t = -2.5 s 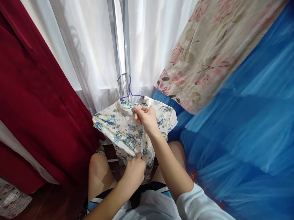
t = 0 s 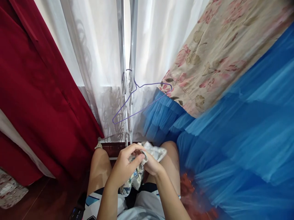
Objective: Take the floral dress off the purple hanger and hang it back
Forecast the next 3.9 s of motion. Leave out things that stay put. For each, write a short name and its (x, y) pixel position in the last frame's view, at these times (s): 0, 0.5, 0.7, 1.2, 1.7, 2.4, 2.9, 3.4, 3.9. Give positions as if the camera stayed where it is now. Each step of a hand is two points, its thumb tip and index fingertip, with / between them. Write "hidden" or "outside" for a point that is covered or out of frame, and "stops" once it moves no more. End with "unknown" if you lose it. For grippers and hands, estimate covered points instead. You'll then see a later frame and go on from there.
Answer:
white dress with blue flowers: (140, 168) (145, 167) (144, 155) (130, 144) (126, 134) (138, 133) (131, 136) (134, 135) (136, 137)
purple wire hanger: (139, 97) (139, 97) (139, 97) (139, 97) (137, 100) (133, 98) (130, 96) (131, 97) (131, 99)
left hand: (142, 154)/(145, 148) (131, 175)/(130, 178) (117, 163)/(112, 168) (101, 129)/(99, 129) (112, 108)/(111, 107) (106, 101)/(105, 98) (122, 98)/(122, 99) (112, 99)/(109, 101) (91, 109)/(93, 109)
right hand: (137, 148)/(131, 152) (158, 162)/(151, 152) (164, 146)/(160, 140) (148, 115)/(145, 116) (150, 123)/(145, 123) (163, 108)/(163, 110) unknown

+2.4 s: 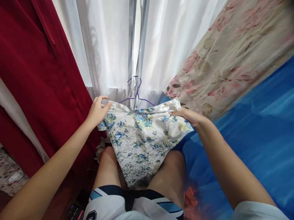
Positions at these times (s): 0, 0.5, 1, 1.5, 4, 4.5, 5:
white dress with blue flowers: (140, 137) (133, 139) (136, 139) (138, 141) (121, 149) (118, 144) (118, 140)
purple wire hanger: (137, 102) (135, 101) (135, 101) (135, 103) hidden (130, 105) (130, 105)
left hand: (112, 104)/(111, 101) (127, 102)/(127, 102) (117, 102)/(114, 104) (96, 110)/(99, 111) unknown

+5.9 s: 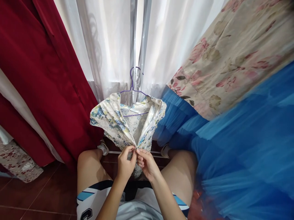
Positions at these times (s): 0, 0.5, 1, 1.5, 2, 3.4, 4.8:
white dress with blue flowers: (130, 130) (127, 128) (129, 128) (132, 130) (131, 121) (150, 133) (133, 129)
left hand: (134, 151)/(135, 149) (134, 155)/(136, 154) (132, 157)/(134, 157) (133, 103)/(135, 103) (81, 102)/(84, 105) (135, 134)/(135, 138) (116, 96)/(118, 95)
right hand: (138, 149)/(138, 153) (135, 132)/(138, 138) (136, 99)/(137, 105) (137, 104)/(140, 110) (139, 124)/(142, 129) (154, 94)/(154, 100) (172, 105)/(162, 112)

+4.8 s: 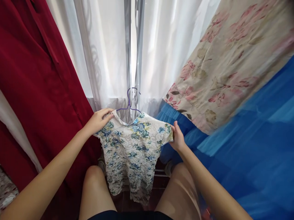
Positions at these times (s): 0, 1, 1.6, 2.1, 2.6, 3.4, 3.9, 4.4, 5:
white dress with blue flowers: (132, 150) (71, 188) (132, 157) (133, 158) (127, 151) (129, 148) (146, 144) (133, 146) (136, 151)
purple wire hanger: (129, 112) (95, 135) (151, 111) (136, 117) (140, 115) stops
right hand: (170, 121)/(161, 129) (136, 156)/(138, 124) (165, 135)/(168, 114) (157, 138)/(149, 114) (132, 165)/(135, 164) (135, 169)/(136, 173) (135, 179)/(137, 183) (145, 139)/(147, 147) (143, 124)/(143, 129)

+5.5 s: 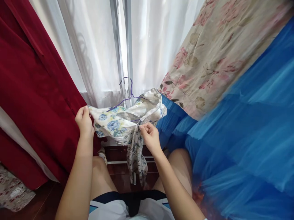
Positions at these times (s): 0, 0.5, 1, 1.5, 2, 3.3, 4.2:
white dress with blue flowers: (131, 125) (142, 135) (150, 130) (136, 173) (144, 163) (121, 145) (123, 146)
purple wire hanger: (131, 102) (131, 102) (131, 102) (131, 102) (131, 102) (131, 107) (131, 108)
right hand: (140, 126)/(142, 130) (155, 140)/(156, 142) (157, 130)/(166, 120) (143, 163)/(136, 168) (151, 128)/(152, 133) (144, 124)/(150, 129) (141, 126)/(147, 132)

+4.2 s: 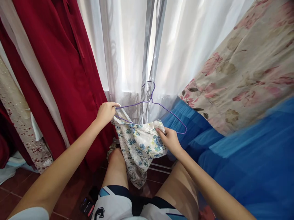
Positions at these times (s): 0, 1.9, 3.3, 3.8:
white dress with blue flowers: (137, 145) (146, 138) hidden hidden
left hand: (112, 108)/(120, 106) (120, 114)/(119, 113) unknown
right hand: (157, 130)/(163, 137) (189, 122)/(181, 125) (184, 186)/(166, 175) (184, 169)/(175, 169)

